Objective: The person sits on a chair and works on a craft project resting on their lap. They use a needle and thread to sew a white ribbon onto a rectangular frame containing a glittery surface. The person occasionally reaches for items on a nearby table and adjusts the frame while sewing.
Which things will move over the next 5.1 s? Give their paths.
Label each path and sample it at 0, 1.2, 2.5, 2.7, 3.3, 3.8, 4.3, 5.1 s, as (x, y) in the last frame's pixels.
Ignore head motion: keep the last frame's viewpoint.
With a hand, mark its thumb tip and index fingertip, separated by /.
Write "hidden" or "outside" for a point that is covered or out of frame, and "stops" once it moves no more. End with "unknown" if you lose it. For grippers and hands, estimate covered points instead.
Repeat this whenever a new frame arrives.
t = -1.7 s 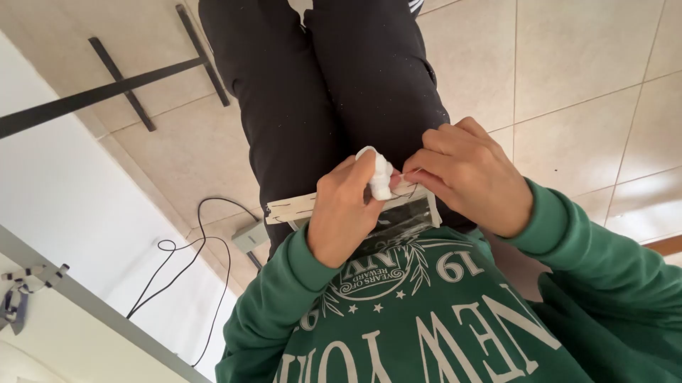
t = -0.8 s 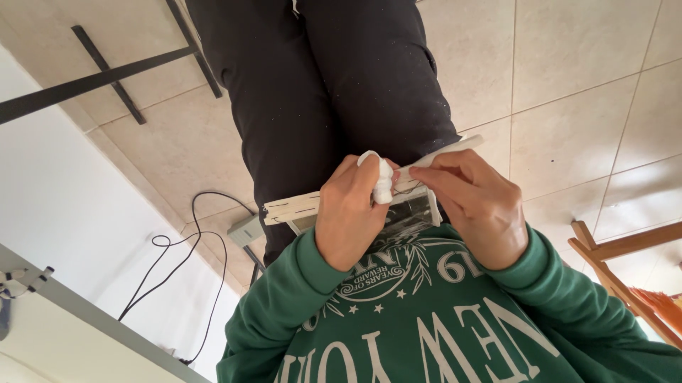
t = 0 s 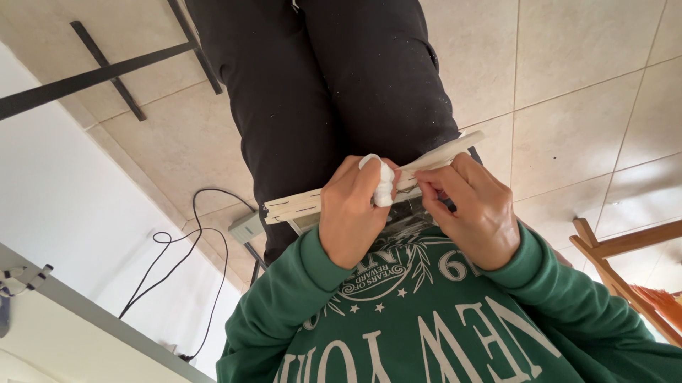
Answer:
sewing needle with dark thread: (412, 176) hidden hidden hidden hidden hidden hidden (426, 171)
left hand: (403, 165)/(384, 190) (408, 205)/(397, 217) (408, 205)/(399, 213) (404, 202)/(396, 214) (394, 201)/(392, 203) (402, 191)/(396, 198) (397, 193)/(399, 187) (411, 189)/(417, 179)
right hand: (427, 178)/(422, 176) (415, 196)/(415, 194) (425, 159)/(424, 160) (515, 73)/(510, 70) unknown

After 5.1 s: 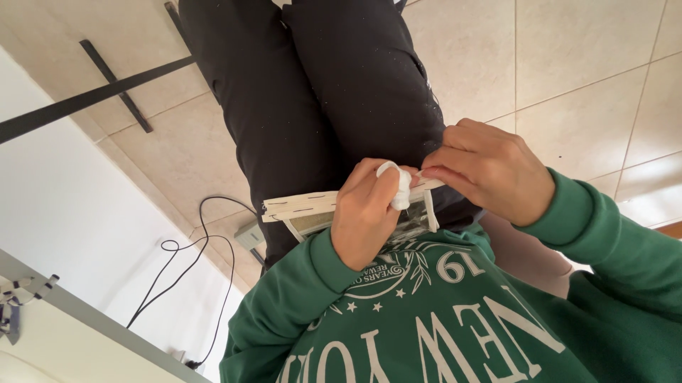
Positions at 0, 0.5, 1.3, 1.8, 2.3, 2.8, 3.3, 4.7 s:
sewing needle with dark thread: (418, 172) (421, 163) (415, 192) (415, 192) (414, 191) hidden hidden hidden
left hand: (404, 190)/(407, 180) (417, 213)/(404, 226) (413, 224)/(394, 242) (410, 221)/(396, 240) (411, 218)/(395, 235) (405, 192)/(402, 207) (410, 188)/(401, 204) (409, 177)/(397, 195)
right hand: (431, 170)/(431, 166) (439, 166)/(431, 154) (439, 192)/(425, 189) (440, 190)/(427, 188) (436, 190)/(426, 188) (417, 174)/(425, 182) (426, 176)/(416, 181) (582, 261)/(573, 236)

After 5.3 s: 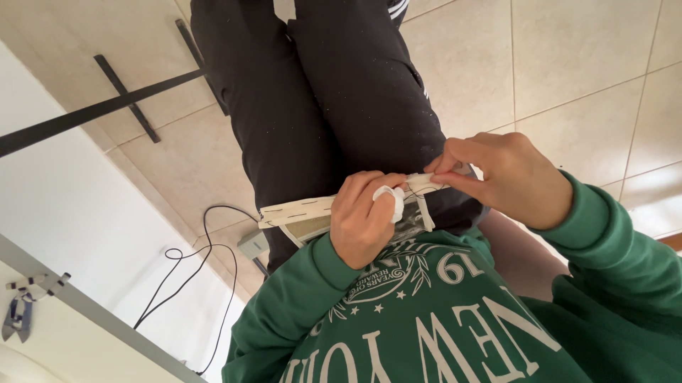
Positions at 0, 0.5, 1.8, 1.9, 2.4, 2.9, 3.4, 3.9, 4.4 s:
left hand: (397, 190)/(398, 190) (409, 185)/(402, 171) (420, 169)/(400, 167) (419, 168)/(404, 164) (427, 175)/(401, 166) (423, 171)/(400, 164) (422, 168)/(401, 154) (418, 162)/(392, 154) (420, 165)/(395, 167)
right hand: (439, 183)/(449, 175) (444, 176)/(445, 168) (425, 179)/(427, 168) (424, 179)/(427, 169) (422, 180)/(428, 173) (426, 173)/(427, 158) (424, 169)/(424, 161) (468, 196)/(447, 191) (433, 195)/(428, 201)

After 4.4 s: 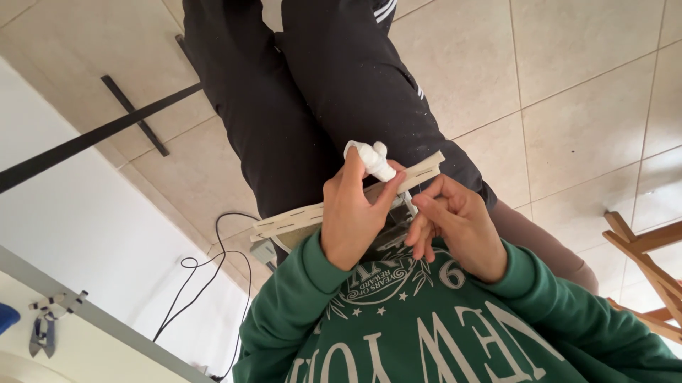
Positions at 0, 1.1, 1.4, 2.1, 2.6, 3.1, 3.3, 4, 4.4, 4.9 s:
rectangular glittery frame with white ribbon: (346, 217) (347, 214) (347, 215) (353, 219) (362, 225) (359, 221) stops
sewing needle with dark thread: (420, 189) (404, 188) hidden hidden hidden hidden (604, 77) hidden hidden hidden
left hand: (408, 171)/(382, 174) (409, 171)/(388, 183) (414, 175)/(388, 182) (408, 184)/(384, 188) (392, 199)/(373, 177) (392, 188)/(375, 167) (395, 186)/(378, 162) (407, 171)/(382, 179) (418, 154)/(389, 163) (426, 156)/(394, 160)
right hand: (426, 198)/(421, 204) (417, 194)/(412, 199) (417, 190)/(411, 197) (425, 179)/(427, 177) (407, 197)/(395, 182) (570, 90)/(573, 64) (647, 78)/(651, 51) (445, 146)/(430, 152) (434, 156)/(431, 154) (439, 152)/(431, 150)

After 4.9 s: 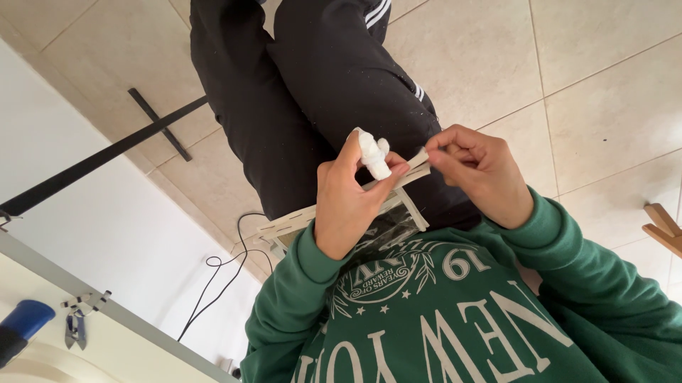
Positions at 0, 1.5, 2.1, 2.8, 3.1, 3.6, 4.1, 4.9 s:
right hand: (433, 155)/(425, 153) (424, 152)/(417, 157) (425, 156)/(410, 160) (434, 155)/(415, 144) (408, 177)/(400, 177) (414, 257)/(398, 251) (425, 200)/(412, 194) (415, 163)/(415, 160)

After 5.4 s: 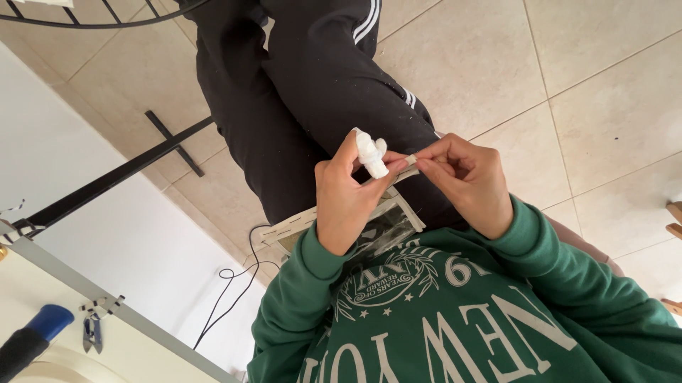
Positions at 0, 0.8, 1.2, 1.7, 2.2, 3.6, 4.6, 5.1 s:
sewing needle with dark thread: hidden hidden hidden hidden (410, 180) (410, 158) (562, 69) hidden
left hand: (408, 159)/(379, 169) (409, 159)/(379, 167) (413, 157)/(383, 164) (417, 157)/(385, 173) (421, 161)/(387, 177) (401, 168)/(387, 168) (400, 170)/(388, 160) (404, 168)/(389, 159)
right hand: (419, 164)/(417, 159) (417, 165)/(415, 158) (447, 181)/(439, 180) (426, 189)/(422, 183) (423, 181)/(419, 185) (420, 154)/(419, 150) (615, 60)/(608, 48) (461, 125)/(463, 125)

